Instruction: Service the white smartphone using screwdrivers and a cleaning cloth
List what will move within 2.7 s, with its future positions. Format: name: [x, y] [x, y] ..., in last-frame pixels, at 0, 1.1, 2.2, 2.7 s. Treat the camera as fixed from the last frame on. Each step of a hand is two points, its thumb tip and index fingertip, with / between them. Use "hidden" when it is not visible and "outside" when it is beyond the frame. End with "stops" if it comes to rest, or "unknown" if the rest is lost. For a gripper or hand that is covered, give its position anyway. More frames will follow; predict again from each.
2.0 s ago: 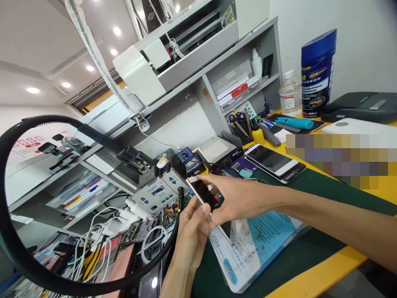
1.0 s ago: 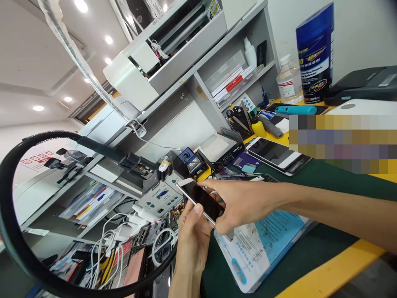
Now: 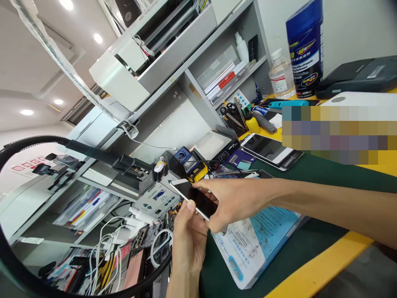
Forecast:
white smartphone: [196, 201] [173, 221] [183, 228] [188, 226]
left hand: [194, 196]/[196, 182] [153, 213]/[176, 189] [178, 204]/[205, 217] [178, 204]/[206, 202]

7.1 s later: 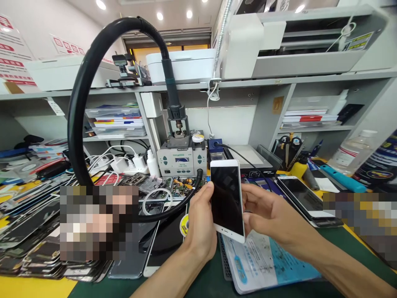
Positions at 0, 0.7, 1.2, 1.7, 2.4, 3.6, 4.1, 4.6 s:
left hand: [213, 182]/[217, 181] [215, 185]/[223, 184] [212, 186]/[221, 184] [215, 188]/[225, 187] [211, 187]/[221, 188] unknown
right hand: [238, 216]/[227, 187] [240, 226]/[225, 190] [237, 226]/[221, 189] [241, 230]/[222, 191] [235, 218]/[222, 187] [236, 222]/[220, 187] [243, 211]/[225, 183] [239, 199]/[229, 190]

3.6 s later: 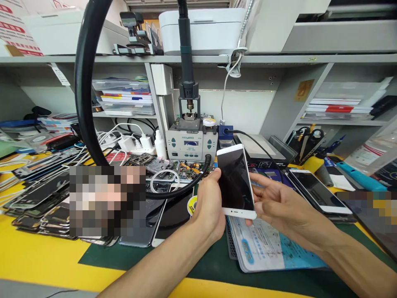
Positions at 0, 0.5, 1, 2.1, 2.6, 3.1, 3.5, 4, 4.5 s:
white smartphone: [236, 181] [241, 178] [244, 177] [270, 192] [278, 195] [282, 199] [285, 202] stops
right hand: [252, 207]/[236, 172] [261, 197]/[242, 168] [256, 185]/[244, 176] [287, 216]/[287, 192] [289, 207]/[295, 196] [280, 202]/[285, 191] [294, 198]/[292, 193] [291, 198]/[290, 194] [293, 201]/[292, 193]

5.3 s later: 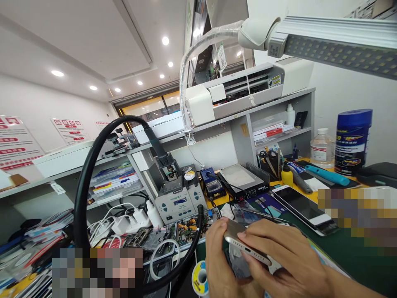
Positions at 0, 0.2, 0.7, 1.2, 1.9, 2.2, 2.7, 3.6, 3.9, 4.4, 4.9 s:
white smartphone: [247, 245] [247, 245] [247, 245] [247, 245] [246, 245] [247, 245] [226, 231] [222, 231] [220, 227] [232, 233] [241, 244]
metal tweezers: [263, 214] [263, 214] [263, 214] [263, 214] [263, 214] [263, 214] [259, 213] [255, 212] [260, 200] [266, 177] [274, 223]
right hand: [252, 245]/[243, 241] [255, 246]/[244, 241] [253, 248]/[243, 244] [253, 247]/[244, 242] [251, 247]/[242, 242] [253, 248]/[243, 242] [264, 204]/[253, 202] [259, 207]/[258, 204] [263, 198]/[263, 198] [254, 198]/[261, 196] [254, 235]/[250, 224]

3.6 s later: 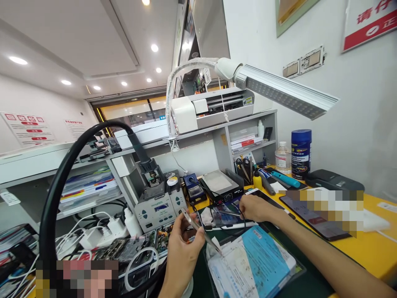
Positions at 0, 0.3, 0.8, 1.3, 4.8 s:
white smartphone: [200, 231] [198, 227] [208, 232] [215, 241] [218, 241]
metal tweezers: [231, 213] [235, 202] [235, 180] [241, 218] hidden
left hand: [200, 223]/[193, 212] [204, 225]/[191, 210] [213, 248]/[204, 214] [213, 255]/[201, 218] [220, 245]/[214, 215]
right hand: [234, 208]/[233, 205] [237, 200]/[237, 200] [225, 198]/[232, 196] [225, 230]/[222, 220] unknown

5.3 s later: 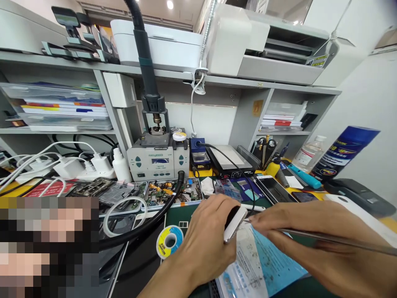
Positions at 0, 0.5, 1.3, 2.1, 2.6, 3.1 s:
white smartphone: [234, 223] [232, 224] [199, 199] stops
metal tweezers: [323, 238] [323, 251] [223, 192] [231, 187] stops
small brush with yellow handle: hidden hidden hidden [270, 140] [260, 165] [232, 198]
left hand: [232, 229]/[245, 212] [226, 231]/[249, 224] [212, 204]/[217, 191] [209, 206]/[218, 191] [208, 206]/[220, 189] [207, 210]/[220, 192]
right hand: [261, 231]/[254, 227] [281, 240]/[272, 227] [228, 200]/[228, 197] [273, 128]/[274, 127] [282, 139]/[281, 155] [228, 202]/[234, 211]

